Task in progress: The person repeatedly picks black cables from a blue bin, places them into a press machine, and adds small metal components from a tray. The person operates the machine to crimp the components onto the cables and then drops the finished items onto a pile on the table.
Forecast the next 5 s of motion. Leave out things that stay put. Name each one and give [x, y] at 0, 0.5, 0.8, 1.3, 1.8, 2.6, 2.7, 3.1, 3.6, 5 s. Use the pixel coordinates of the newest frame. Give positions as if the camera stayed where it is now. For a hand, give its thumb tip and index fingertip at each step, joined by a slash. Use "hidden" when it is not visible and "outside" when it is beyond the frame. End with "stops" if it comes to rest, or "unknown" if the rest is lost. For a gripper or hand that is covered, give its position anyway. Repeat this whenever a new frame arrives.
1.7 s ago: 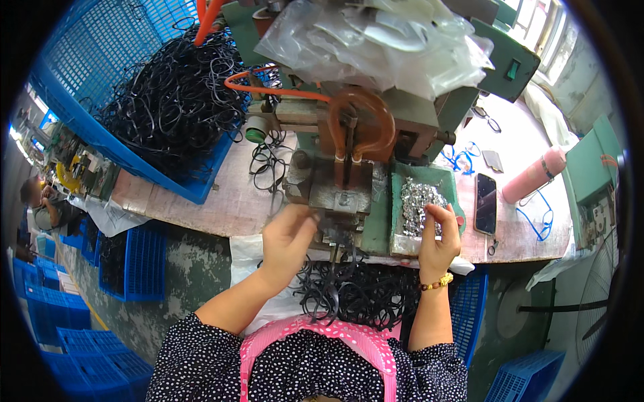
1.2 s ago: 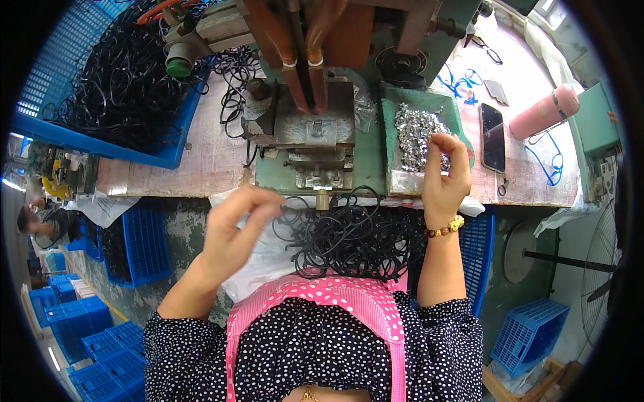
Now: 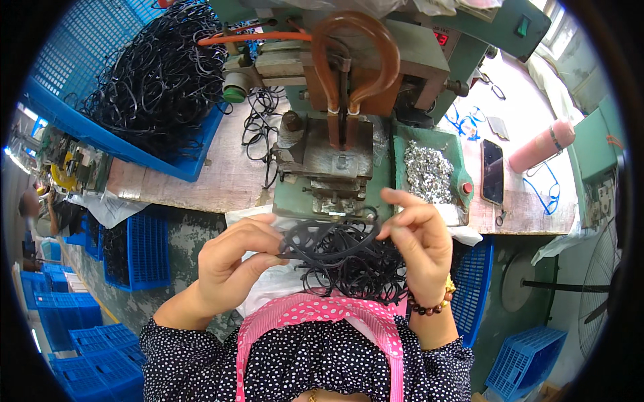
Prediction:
black eyeglass frame: [330, 244] [332, 225] [328, 230] [274, 143] [274, 143] [349, 159] [346, 154] [364, 151] [375, 159] [369, 155]
left hand: [277, 260]/[281, 253] [278, 253]/[276, 193] [311, 242]/[331, 205] [224, 108]/[245, 111] [224, 97]/[250, 99] [307, 134]/[320, 122] [304, 127]/[313, 114] [338, 140]/[335, 116] [354, 155]/[352, 129] [348, 146]/[345, 119]
right hand: [395, 232]/[397, 222] [349, 269]/[344, 259] [342, 282]/[333, 271] [372, 165]/[373, 153] [342, 160]/[369, 120] [366, 176]/[367, 164] [362, 176]/[364, 159] [403, 181]/[408, 161] [460, 179]/[460, 170] [422, 198]/[435, 181]

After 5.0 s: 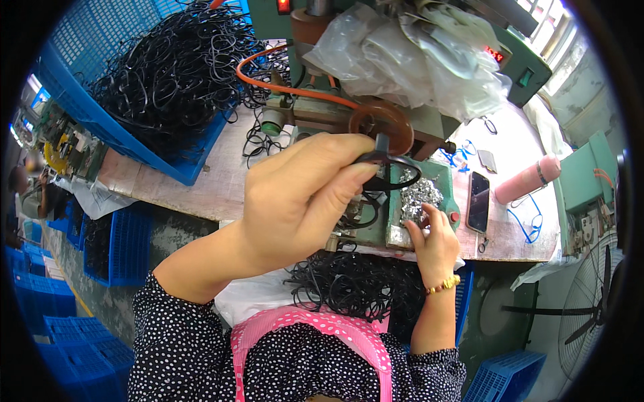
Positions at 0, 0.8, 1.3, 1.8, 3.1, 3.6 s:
black eyeglass frame: [377, 183] [366, 208] hidden hidden hidden hidden
black eyeglass frame: hidden hidden [268, 179] [262, 187] [282, 162] [365, 175]
left hand: [364, 175]/[364, 150] [316, 209]/[344, 188] [261, 186]/[265, 178] [260, 197]/[255, 191] [281, 174]/[288, 153] [352, 194]/[346, 180]
right hand: [411, 223]/[425, 208] [428, 203]/[430, 197] [430, 202]/[428, 194] [429, 205]/[428, 198] [347, 186]/[371, 151] [424, 199]/[436, 180]

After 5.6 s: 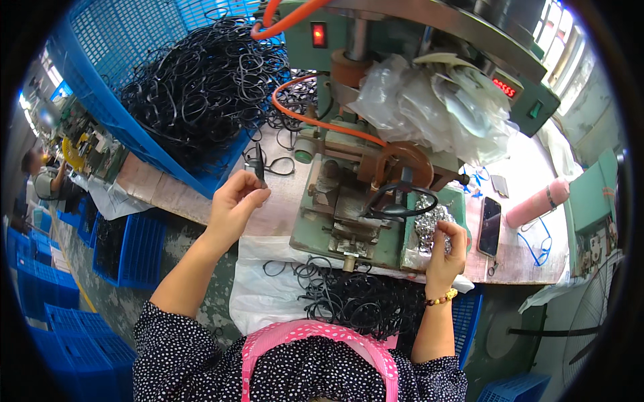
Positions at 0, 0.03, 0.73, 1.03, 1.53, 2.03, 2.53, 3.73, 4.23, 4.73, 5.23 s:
black eyeglass frame: [259, 167] [261, 167] [301, 134] [342, 193] [380, 202] [383, 202] [390, 202] [380, 203] [380, 203] hidden hidden
black eyeglass frame: [267, 179] [267, 179] [267, 179] [267, 179] [267, 179] [267, 179] [267, 179] [267, 179] [267, 179] [276, 171] [312, 205]
left hand: [263, 189]/[258, 188] [263, 191]/[260, 191] [291, 151]/[302, 142] [332, 216]/[341, 200] [360, 220]/[366, 208] [367, 220]/[366, 206] [369, 221]/[370, 207] [271, 183]/[272, 164] [271, 186]/[273, 166] [269, 184]/[273, 168] [275, 181]/[286, 170]
right hand: [439, 232]/[439, 227] [439, 231]/[440, 227] [370, 209]/[392, 181] [375, 211]/[395, 181] [431, 220]/[442, 205] [457, 228]/[465, 219] [425, 232]/[429, 228] [432, 230]/[434, 229] [432, 230]/[434, 228] [434, 230]/[436, 227] [438, 231]/[439, 224]

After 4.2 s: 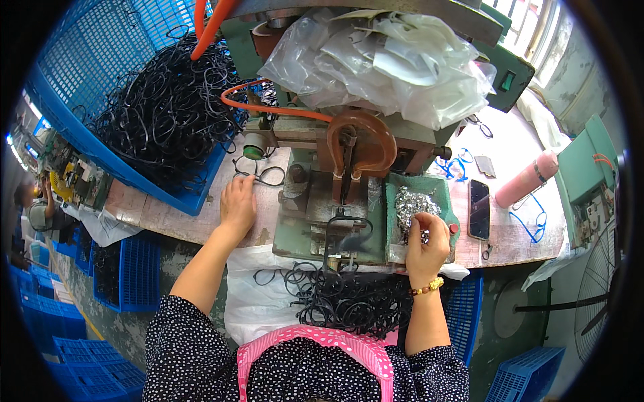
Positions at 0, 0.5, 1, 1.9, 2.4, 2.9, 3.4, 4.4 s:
black eyeglass frame: [243, 183] [245, 182] [263, 216] [257, 223] [252, 222] [248, 225] [269, 224] [257, 220]
left hand: [252, 195]/[251, 176] [250, 194]/[252, 177] [251, 191]/[260, 178] [255, 213]/[255, 209] [249, 222]/[254, 211] [243, 218]/[245, 212] [266, 230]/[270, 213] [262, 233]/[254, 219]

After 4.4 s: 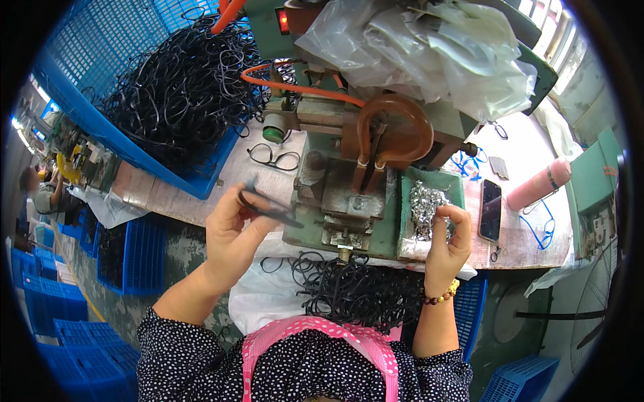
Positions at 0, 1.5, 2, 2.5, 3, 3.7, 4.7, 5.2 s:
black eyeglass frame: [270, 206] [372, 179] [375, 203] [380, 192] [380, 192] [380, 192] hidden hidden
black eyeglass frame: [274, 158] [274, 158] [274, 158] [274, 158] [275, 163] [280, 195] [276, 199] [276, 199]
left hand: [275, 220]/[267, 205] [356, 207]/[354, 194] [365, 221]/[365, 202] [289, 192]/[290, 174] [282, 183]/[280, 167] [276, 194]/[273, 197] [272, 198]/[272, 207] [273, 198]/[272, 207]
right hand: [436, 218]/[438, 213] [412, 208]/[421, 187] [422, 228]/[432, 212] [425, 212]/[429, 210] [427, 212]/[429, 209] [431, 214]/[431, 207] [428, 217]/[428, 210] [427, 218]/[427, 212]

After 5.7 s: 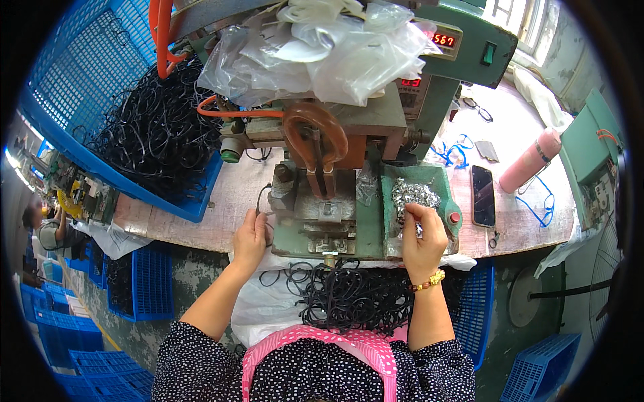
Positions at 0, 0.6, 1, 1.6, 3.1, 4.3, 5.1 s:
black eyeglass frame: [266, 214] [250, 203] [226, 198] [225, 150] [346, 206] [338, 196] [338, 196]
left hand: [263, 215]/[262, 224] [246, 206]/[251, 208] [221, 209]/[232, 198] [225, 172]/[238, 145] [330, 228]/[323, 211] [283, 221]/[286, 201] [246, 202]/[245, 205]
right hand: [412, 214]/[410, 208] [418, 214]/[417, 207] [416, 212]/[414, 206] [341, 210]/[356, 179] [437, 213]/[439, 195] [422, 209]/[423, 206] [420, 210]/[422, 208]

